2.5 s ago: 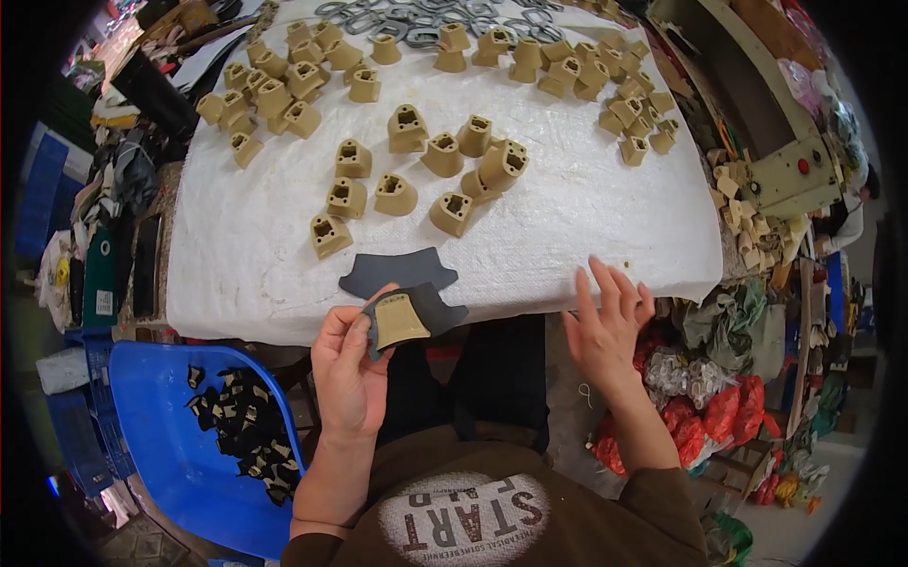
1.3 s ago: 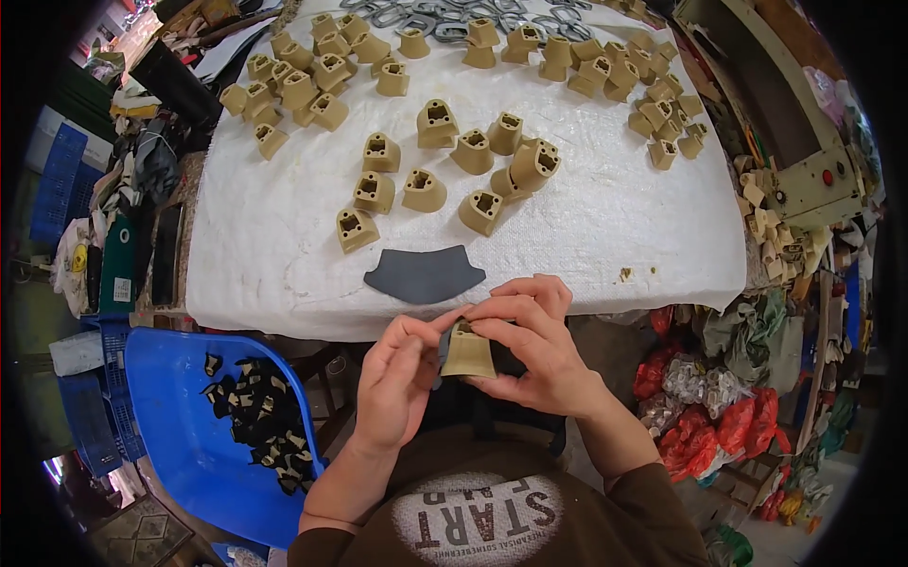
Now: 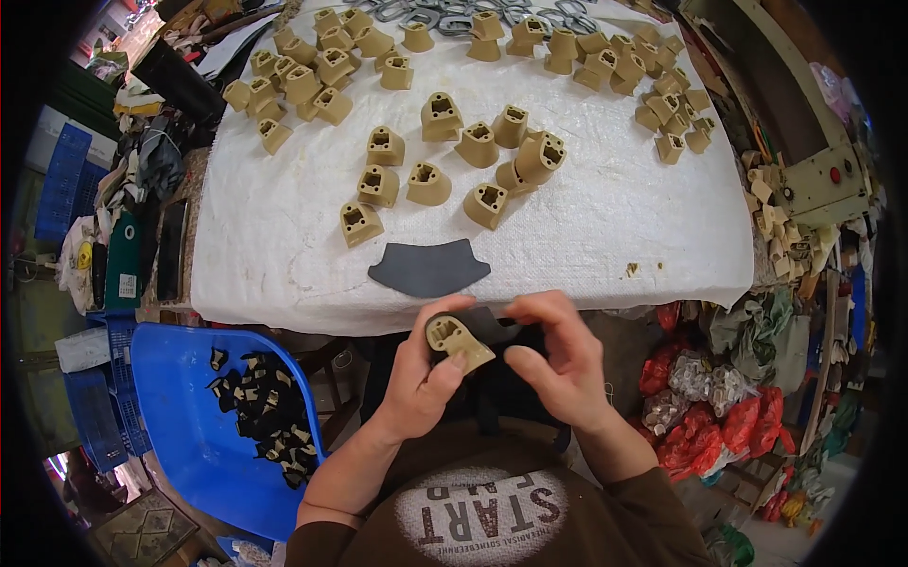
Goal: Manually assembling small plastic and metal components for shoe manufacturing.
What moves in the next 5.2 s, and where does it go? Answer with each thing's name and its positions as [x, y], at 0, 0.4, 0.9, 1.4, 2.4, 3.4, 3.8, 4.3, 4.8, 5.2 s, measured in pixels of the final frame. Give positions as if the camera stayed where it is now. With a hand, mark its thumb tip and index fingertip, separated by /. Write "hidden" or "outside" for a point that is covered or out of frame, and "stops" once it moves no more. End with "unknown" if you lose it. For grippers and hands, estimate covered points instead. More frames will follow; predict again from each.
tan plastic heel block: [458, 343] [469, 340] [463, 328] [470, 342] [478, 352] [488, 342] [496, 341] [473, 357] [501, 379] [486, 368]
dark grey heel cover piece: [485, 325] [490, 326] [484, 325] [495, 337] [490, 328] [500, 326] [478, 345] [457, 347] [480, 373] [471, 357]
left hand: [462, 356]/[462, 302] [474, 349]/[468, 323] [485, 342]/[462, 311] [458, 342]/[476, 295] [457, 318]/[506, 322] [493, 351]/[476, 348] [479, 377]/[484, 373] [468, 349]/[484, 306] [499, 396]/[510, 336] [484, 381]/[483, 324]
right hand: [508, 350]/[514, 308] [497, 335]/[498, 337] [491, 349]/[489, 323] [526, 354]/[518, 299] [492, 351]/[491, 335] [507, 350]/[510, 337] [502, 368]/[496, 292] [475, 382]/[470, 316] [479, 329]/[465, 349] [481, 346]/[455, 346]

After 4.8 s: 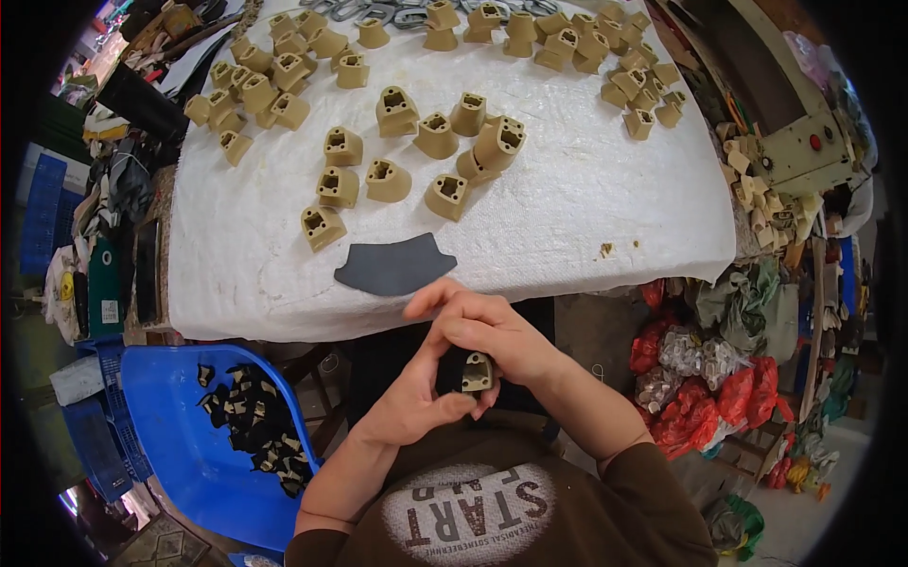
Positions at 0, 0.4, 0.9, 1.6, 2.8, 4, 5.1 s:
tan plastic heel block: [475, 373] [459, 363] [438, 339] [470, 308] [446, 348] [442, 373] [427, 357]
dark grey heel cover piece: [454, 369] [444, 352] [428, 338] [452, 307] [447, 321] [458, 378] [411, 363]
left hand: [473, 391]/[483, 328] [457, 377]/[455, 318] [437, 344]/[443, 316] [443, 347]/[412, 282] [435, 332]/[450, 307] [434, 335]/[421, 358] [442, 382]/[424, 335]
right hand: [449, 323]/[438, 345] [452, 341]/[427, 342] [455, 339]/[428, 320] [481, 312]/[461, 271] [476, 330]/[432, 307] [447, 349]/[456, 351] [449, 344]/[438, 319]

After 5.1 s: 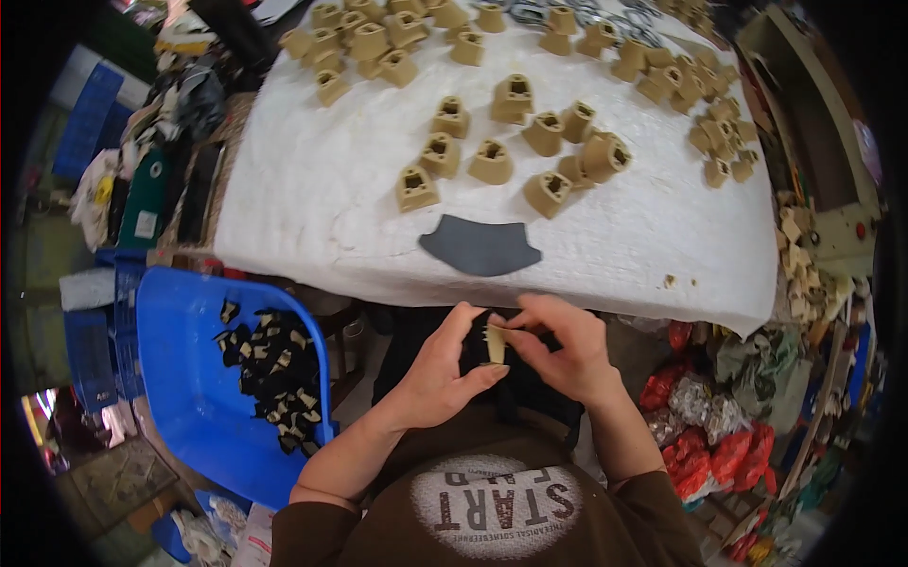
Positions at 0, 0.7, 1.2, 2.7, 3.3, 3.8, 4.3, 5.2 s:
dark grey heel cover piece: [480, 247] [469, 243] [470, 249] [508, 275] [495, 291] [486, 295] [477, 309] [496, 313]
tan plastic heel block: [606, 156] [606, 156] [606, 156] [642, 205] [624, 235] [542, 338] [528, 339] [527, 319]
left hand: [501, 369]/[493, 319] [278, 363]/[251, 334] [454, 309]/[471, 284] [469, 261]/[500, 269] [464, 278]/[489, 266] [471, 296]/[499, 266] [483, 313]/[519, 284] [488, 317]/[510, 287]
right hand: [516, 334]/[517, 307] [494, 262]/[498, 248] [497, 247]/[500, 245] [640, 212]/[648, 183] [608, 247]/[635, 218] [520, 362]/[556, 307] [507, 362]/[546, 314] [530, 346]/[541, 300]

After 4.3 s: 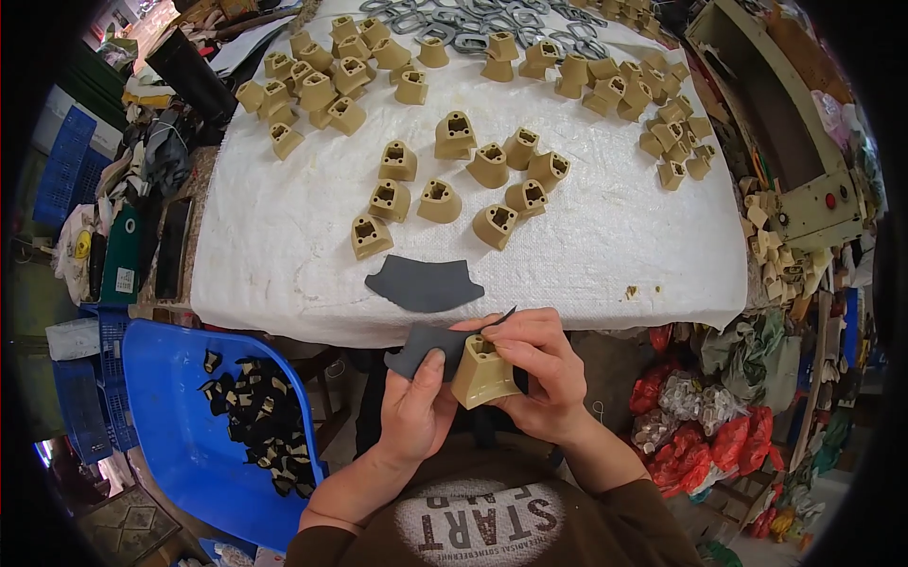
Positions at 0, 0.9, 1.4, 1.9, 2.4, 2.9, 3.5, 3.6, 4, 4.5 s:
dark grey heel cover piece: [433, 349] [454, 349] [468, 350] [458, 364] [476, 368] [465, 377] [480, 350] [480, 349] [478, 351] [472, 353]
tan plastic heel block: [482, 373] [485, 352] [492, 349] [481, 379] [500, 372] [489, 382] [452, 364] [456, 363] [457, 357] [454, 351]
left hand: [438, 352]/[472, 320] [446, 354]/[467, 322] [460, 363]/[467, 320] [482, 377]/[506, 361] [470, 396]/[470, 377] [492, 397]/[475, 395] [458, 373]/[462, 339] [461, 374]/[464, 336] [470, 369]/[458, 347] [445, 352]/[452, 319]
right hand: [470, 394]/[495, 348] [493, 376]/[494, 333] [487, 371]/[494, 336] [474, 409]/[476, 369] [482, 403]/[494, 352] [480, 412]/[479, 368] [497, 376]/[502, 340] [494, 374]/[497, 345] [486, 358]/[489, 359] [486, 393]/[482, 350]

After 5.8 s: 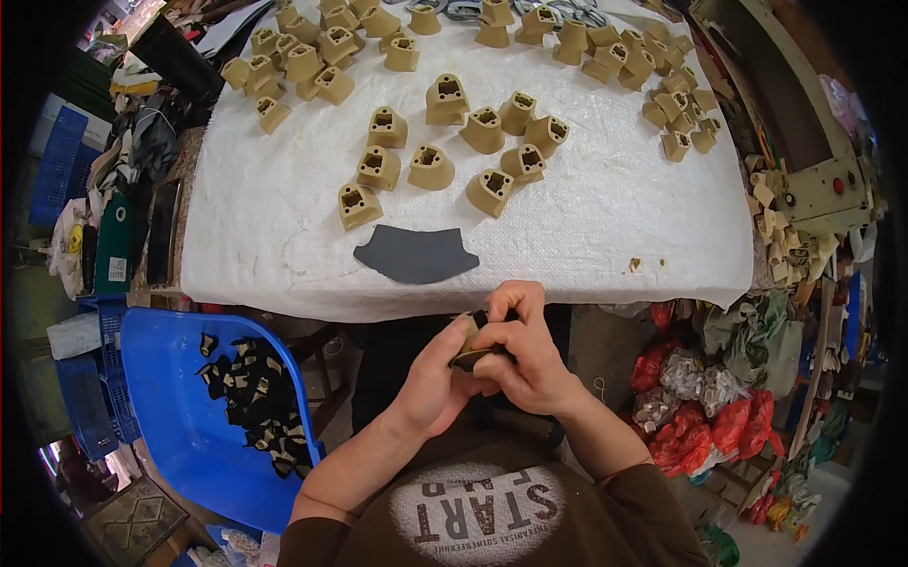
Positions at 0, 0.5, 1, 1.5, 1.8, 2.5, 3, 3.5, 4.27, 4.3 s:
dark grey heel cover piece: [480, 337] [466, 350] [454, 342] [469, 374] [462, 344] [447, 323] [448, 326] [471, 367] [461, 324] [461, 324]
tan plastic heel block: [468, 342] [488, 351] [470, 348] [491, 378] [476, 359] [464, 334] [465, 333] [490, 377] [466, 351] [467, 350]
left hand: [458, 319]/[493, 323] [462, 364]/[489, 322] [461, 349]/[480, 320] [491, 398]/[505, 337] [479, 373]/[482, 318] [465, 334]/[432, 276] [470, 343]/[464, 293] [483, 386]/[499, 332] [446, 326]/[465, 306] [440, 323]/[466, 308]
right hand: [479, 348]/[477, 340] [484, 389]/[464, 326] [473, 371]/[450, 328] [471, 338]/[469, 362] [478, 339]/[446, 333] [461, 359]/[475, 296] [473, 352]/[462, 292] [485, 350]/[472, 360] [471, 345]/[448, 302] [468, 345]/[447, 302]

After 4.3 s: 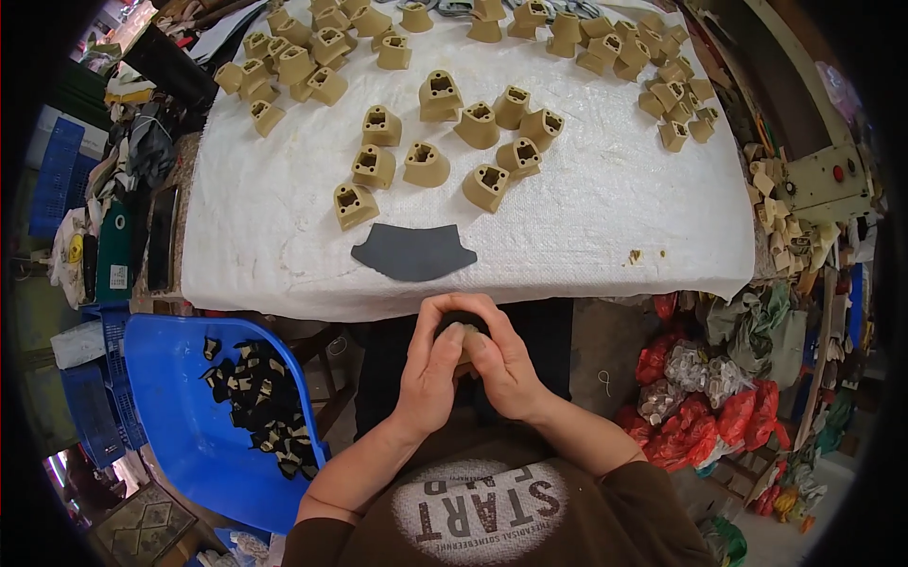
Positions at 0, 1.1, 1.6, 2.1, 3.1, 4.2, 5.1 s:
dark grey heel cover piece: [461, 320] [487, 366] [426, 352] [411, 350] hidden hidden hidden
dark grey heel cover piece: [413, 251] [413, 251] [413, 251] [413, 251] [396, 242] [407, 282] [410, 317]
tan plastic heel block: [467, 347] [472, 366] [444, 355] [430, 346] hidden hidden hidden
tan plastic heel block: [485, 186] [485, 186] [485, 186] [485, 186] [485, 186] [519, 236] [464, 341]
left hand: [440, 320]/[466, 304] [459, 331]/[443, 350] [461, 382]/[449, 329] [439, 371]/[420, 319] [331, 329]/[321, 304] [376, 286]/[412, 257] [414, 326]/[455, 282]
right hand: [468, 342]/[447, 299] [474, 337]/[481, 340] [477, 343]/[464, 314] [450, 337]/[442, 296] [429, 255]/[434, 250] [504, 253]/[523, 223] [460, 372]/[481, 312]

